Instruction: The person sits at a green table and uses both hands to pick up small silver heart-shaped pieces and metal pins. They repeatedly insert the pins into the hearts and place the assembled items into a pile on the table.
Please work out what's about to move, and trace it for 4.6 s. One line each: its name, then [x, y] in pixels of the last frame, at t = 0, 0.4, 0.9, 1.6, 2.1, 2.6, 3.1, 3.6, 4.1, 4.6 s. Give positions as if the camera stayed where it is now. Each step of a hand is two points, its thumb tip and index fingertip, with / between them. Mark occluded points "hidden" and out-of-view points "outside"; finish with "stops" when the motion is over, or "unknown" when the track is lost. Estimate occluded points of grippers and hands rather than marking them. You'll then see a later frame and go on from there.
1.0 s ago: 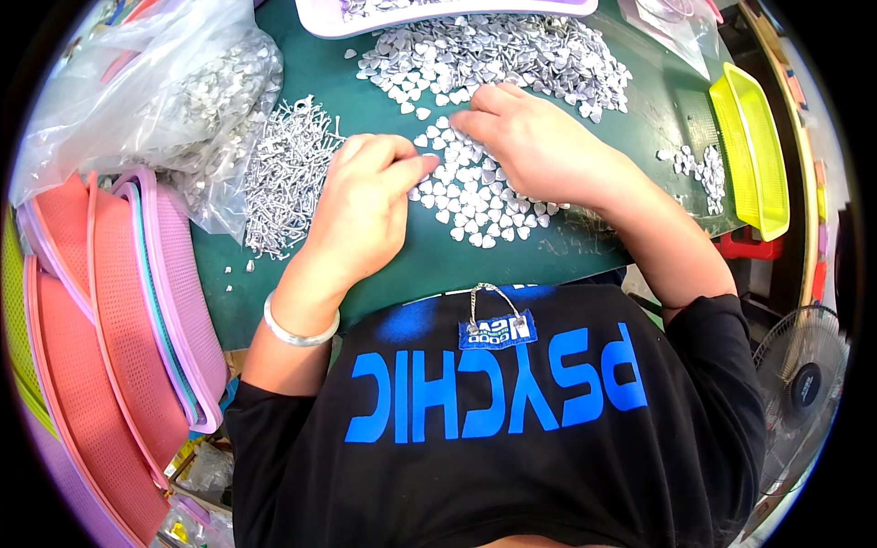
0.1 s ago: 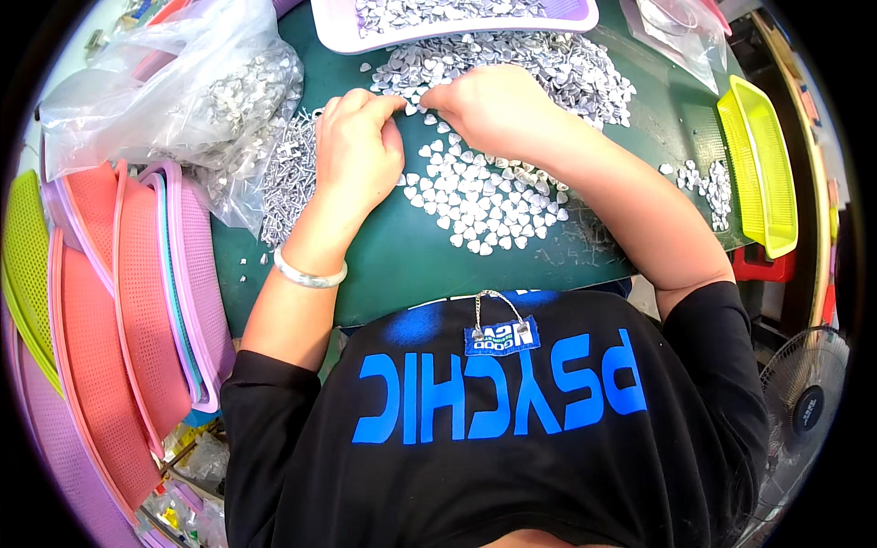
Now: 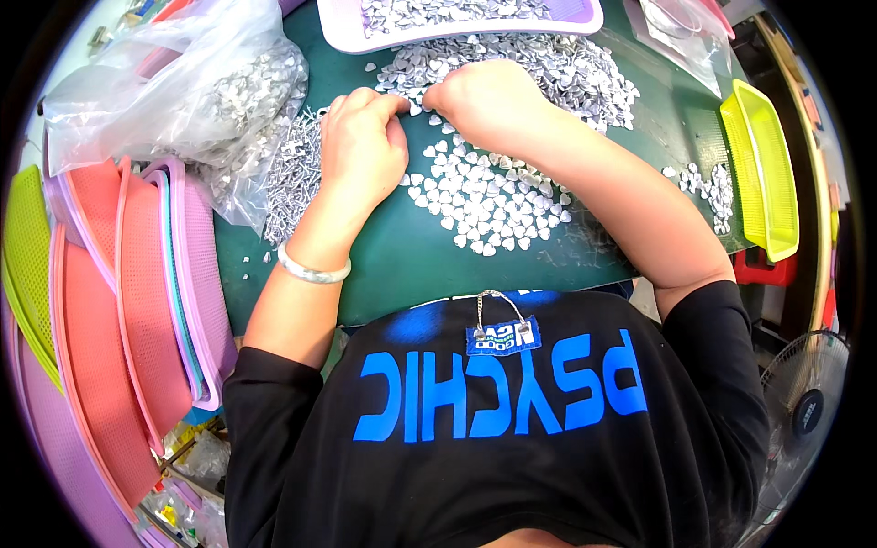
left hand: [387, 117]/[401, 107] [403, 123]/[410, 112] [406, 125]/[405, 122] [391, 115]/[406, 105] [409, 115]/[407, 107] [390, 116]/[400, 110] [409, 135]/[436, 125] [432, 107]/[448, 102] [427, 117]/[437, 106] [438, 111]/[441, 98]
right hand: [450, 110]/[443, 109] [458, 42]/[453, 35] [475, 102]/[467, 105] [433, 103]/[434, 103] [460, 97]/[442, 98] [482, 117]/[447, 115] [497, 117]/[480, 104] [505, 117]/[490, 113] [469, 126]/[470, 124] outside

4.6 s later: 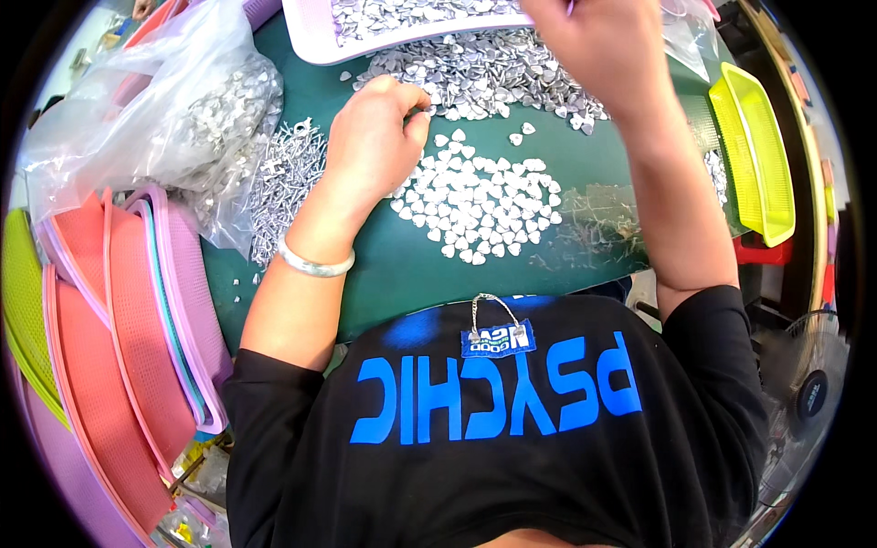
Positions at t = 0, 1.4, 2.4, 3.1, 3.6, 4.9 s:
left hand: [419, 116]/[421, 102] [437, 116]/[434, 111] [403, 115]/[414, 109] [419, 127]/[426, 119] [428, 131]/[457, 119] [433, 128]/[457, 117]
right hand: outside [482, 118]/[483, 114] [486, 122]/[485, 120] [516, 115]/[500, 114] [524, 119]/[512, 111] [511, 113]/[508, 107]

